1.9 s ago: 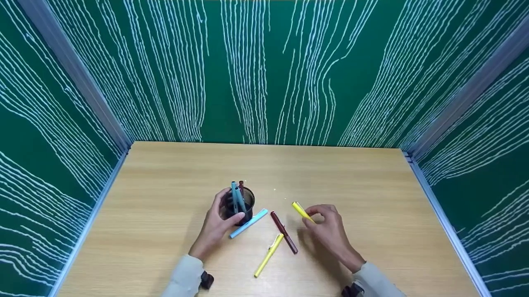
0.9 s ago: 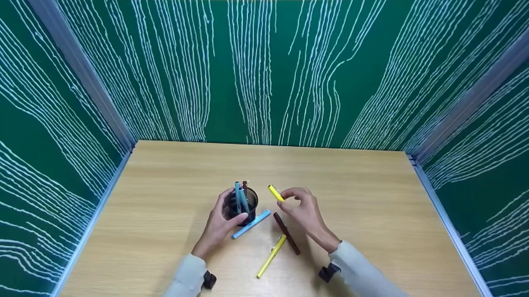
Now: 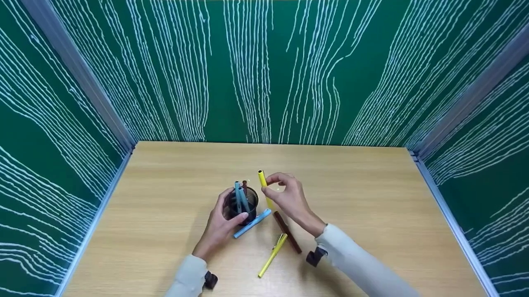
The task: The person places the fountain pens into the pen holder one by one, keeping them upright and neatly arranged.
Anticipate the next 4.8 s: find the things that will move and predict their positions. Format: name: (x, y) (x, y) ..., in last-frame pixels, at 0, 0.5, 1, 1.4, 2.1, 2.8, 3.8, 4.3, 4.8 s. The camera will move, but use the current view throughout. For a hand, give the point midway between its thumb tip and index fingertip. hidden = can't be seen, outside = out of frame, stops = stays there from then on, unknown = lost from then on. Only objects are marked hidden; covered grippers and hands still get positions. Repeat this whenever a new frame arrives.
yellow fountain pen: (266, 189) (255, 185) (250, 188) (250, 193) stops
right hand: (274, 184) (264, 181) (259, 183) (259, 189) (259, 193) (267, 194) (286, 213) (292, 219) (294, 222)

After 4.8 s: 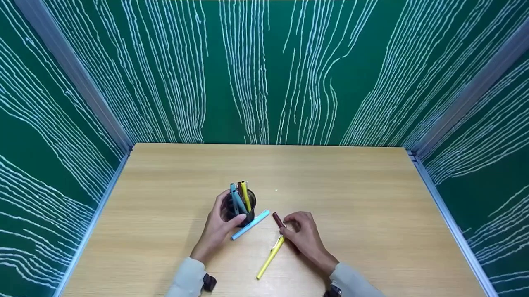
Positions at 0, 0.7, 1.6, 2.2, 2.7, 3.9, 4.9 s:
maroon fountain pen: (283, 226) (289, 224) (296, 216) (297, 203) (295, 202) (280, 199) (262, 187)
right hand: (292, 223) (297, 223) (304, 215) (306, 202) (303, 198) (288, 194) (271, 183)

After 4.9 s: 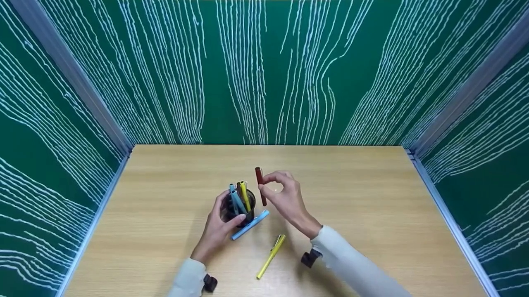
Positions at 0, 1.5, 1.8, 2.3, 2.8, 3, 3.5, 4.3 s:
maroon fountain pen: (261, 186) (247, 197) (247, 198) (248, 198) (243, 198) stops
right hand: (270, 182) (255, 195) (256, 196) (258, 197) (271, 205) (276, 209) (276, 216) (269, 217)

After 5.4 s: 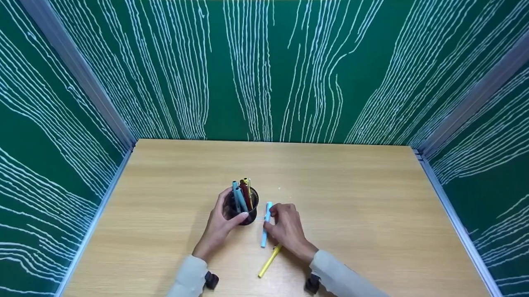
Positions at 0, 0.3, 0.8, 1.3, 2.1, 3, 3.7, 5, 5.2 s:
light blue fountain pen: (266, 224) (273, 223) (277, 218) (282, 215) (285, 220) (284, 220) (280, 215) stops
right hand: (278, 217) (284, 216) (283, 211) (289, 212) (291, 215) (289, 214) (289, 211) (290, 207) (289, 207)

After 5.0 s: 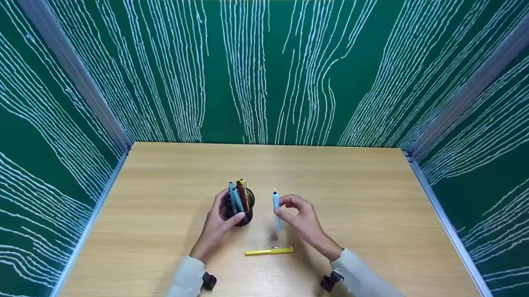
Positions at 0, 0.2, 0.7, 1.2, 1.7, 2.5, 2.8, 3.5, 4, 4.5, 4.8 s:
light blue fountain pen: (277, 211) (277, 210) (272, 204) (258, 190) (246, 191) (245, 199) (238, 205) stops
right hand: (286, 207) (285, 206) (280, 199) (266, 186) (255, 188) (256, 195) (266, 198) (289, 221) (299, 242) (304, 258) (303, 256)

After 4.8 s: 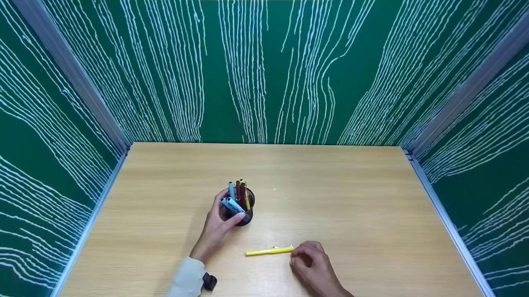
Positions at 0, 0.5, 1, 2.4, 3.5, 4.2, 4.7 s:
yellow fountain pen: (269, 252) (269, 253) (272, 255) (272, 248) (289, 223) (297, 216) (295, 207)
right hand: (302, 256) (295, 245) (281, 239) (279, 246) (296, 220) (304, 211) (304, 203)

